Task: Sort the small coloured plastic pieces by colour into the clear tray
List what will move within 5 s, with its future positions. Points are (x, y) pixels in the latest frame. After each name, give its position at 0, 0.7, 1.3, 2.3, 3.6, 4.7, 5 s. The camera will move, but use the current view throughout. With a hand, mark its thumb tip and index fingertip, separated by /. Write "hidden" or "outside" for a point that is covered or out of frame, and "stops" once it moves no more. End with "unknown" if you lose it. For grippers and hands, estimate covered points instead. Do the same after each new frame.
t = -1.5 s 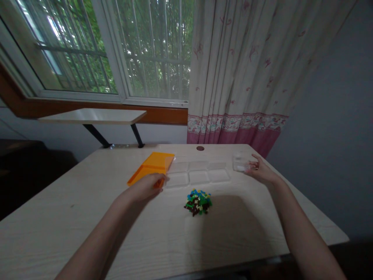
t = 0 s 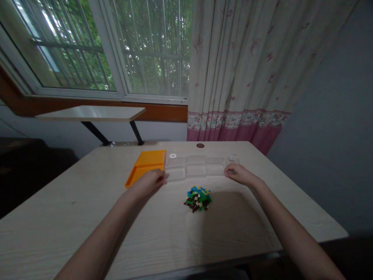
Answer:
left hand: (166, 181)/(162, 183) (163, 179)/(160, 181) (162, 178)/(159, 180) (183, 175)/(184, 177) (159, 178)/(161, 175) (185, 205)/(185, 200) (184, 205)/(185, 200)
right hand: (227, 175)/(225, 175) (226, 174)/(224, 175) (226, 175)/(224, 176) (224, 174)/(223, 174) (211, 205)/(202, 189) (205, 205)/(199, 194) (206, 196)/(203, 194)

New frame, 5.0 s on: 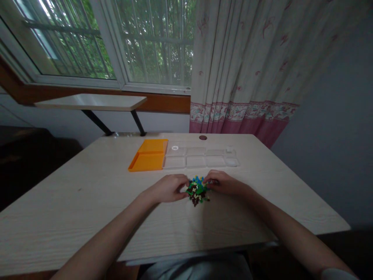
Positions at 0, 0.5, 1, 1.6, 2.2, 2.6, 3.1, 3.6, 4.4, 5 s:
cream plastic piece: hidden hidden hidden hidden (199, 178) (197, 177) (185, 166) (151, 158) (150, 162) (150, 162)
left hand: (187, 195)/(187, 190) (191, 187)/(197, 185) (197, 181)/(197, 182) (200, 179)/(199, 180) (197, 180)/(198, 180) (194, 178)/(196, 179) (181, 169)/(183, 169) (152, 158)/(148, 160) (190, 189)/(192, 192) (193, 190)/(197, 188)
right hand: (208, 187)/(205, 185) (204, 188)/(198, 185) (202, 184)/(200, 180) (201, 182)/(200, 180) (202, 182)/(201, 181) (203, 184)/(201, 182) (207, 195)/(205, 196) (207, 194)/(205, 196) (207, 196)/(201, 195) (205, 187)/(203, 190)

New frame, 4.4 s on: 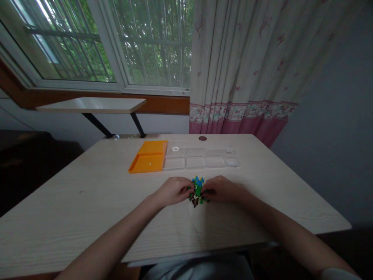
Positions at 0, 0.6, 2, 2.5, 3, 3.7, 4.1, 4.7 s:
green plastic piece: hidden hidden hidden hidden (200, 177) (204, 172) (212, 156) (213, 164)
left hand: (190, 190)/(192, 192) (193, 191)/(197, 189) (171, 162)/(170, 161) (195, 188)/(196, 187) (191, 180)/(198, 177) (186, 180)/(191, 180) (188, 180)/(189, 181) (193, 179)/(193, 180)
right hand: (207, 196)/(201, 196) (205, 188)/(203, 190) (202, 191)/(196, 188) (202, 187)/(199, 184) (204, 179)/(202, 176) (208, 175)/(206, 173) (216, 158)/(215, 156) (200, 177)/(198, 171)

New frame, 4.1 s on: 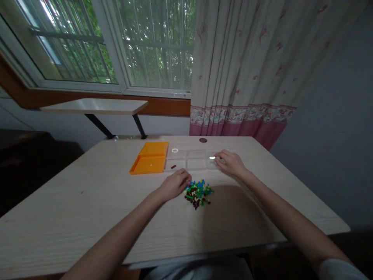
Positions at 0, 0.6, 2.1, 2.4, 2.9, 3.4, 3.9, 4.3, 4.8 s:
green plastic piece: (213, 158) (214, 166) stops
yellow plastic piece: hidden hidden hidden hidden (196, 179) (206, 171) (217, 163) hidden hidden
right hand: (216, 161)/(215, 158) (201, 179)/(198, 173) (207, 164)/(206, 161) (208, 166)/(206, 163) (197, 181)/(197, 180) (207, 173)/(206, 172) (219, 164)/(217, 163) (232, 159)/(231, 160) (210, 177)/(207, 177)

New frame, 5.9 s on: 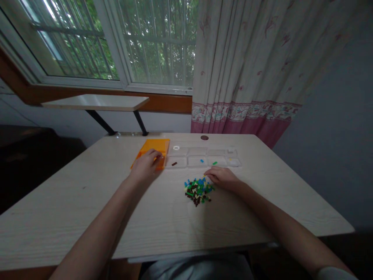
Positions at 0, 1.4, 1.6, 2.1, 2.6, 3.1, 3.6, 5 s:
yellow plastic piece: hidden (197, 176) (196, 178) (205, 169) (228, 155) (231, 161) stops
left hand: (162, 158)/(163, 159) (193, 180)/(193, 179) (193, 179)/(193, 179) (182, 178)/(184, 180) (183, 181)/(186, 183) (183, 181)/(186, 182) (184, 180)/(186, 181) (183, 185)/(187, 185)
right hand: (210, 176)/(205, 176) (200, 179)/(198, 180) (199, 182)/(198, 179) (207, 172)/(206, 172) (230, 157)/(228, 156) (237, 158)/(235, 158) (208, 174)/(205, 174) (209, 163)/(208, 163)

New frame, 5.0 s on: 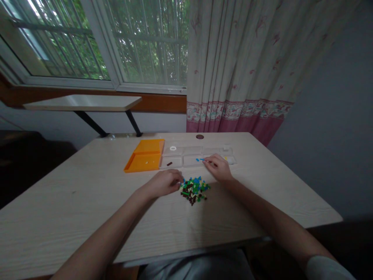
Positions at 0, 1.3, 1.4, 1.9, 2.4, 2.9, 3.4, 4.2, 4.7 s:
blue plastic piece: hidden hidden hidden hidden (189, 176) (190, 177) (200, 163) stops
left hand: (178, 185)/(183, 185) (181, 177)/(185, 177) (181, 178)/(185, 178) (183, 179)/(185, 180) (186, 176)/(186, 179) (189, 176)/(188, 180) (184, 179)/(186, 182) (184, 180)/(188, 180) (189, 173)/(189, 175)
right hand: (204, 162)/(203, 162) (203, 166)/(201, 165) (203, 165)/(202, 164) (204, 158)/(204, 159) (192, 176)/(192, 175) (192, 178)/(191, 177) (202, 165)/(200, 164) (203, 160)/(203, 160) (193, 175)/(193, 173)

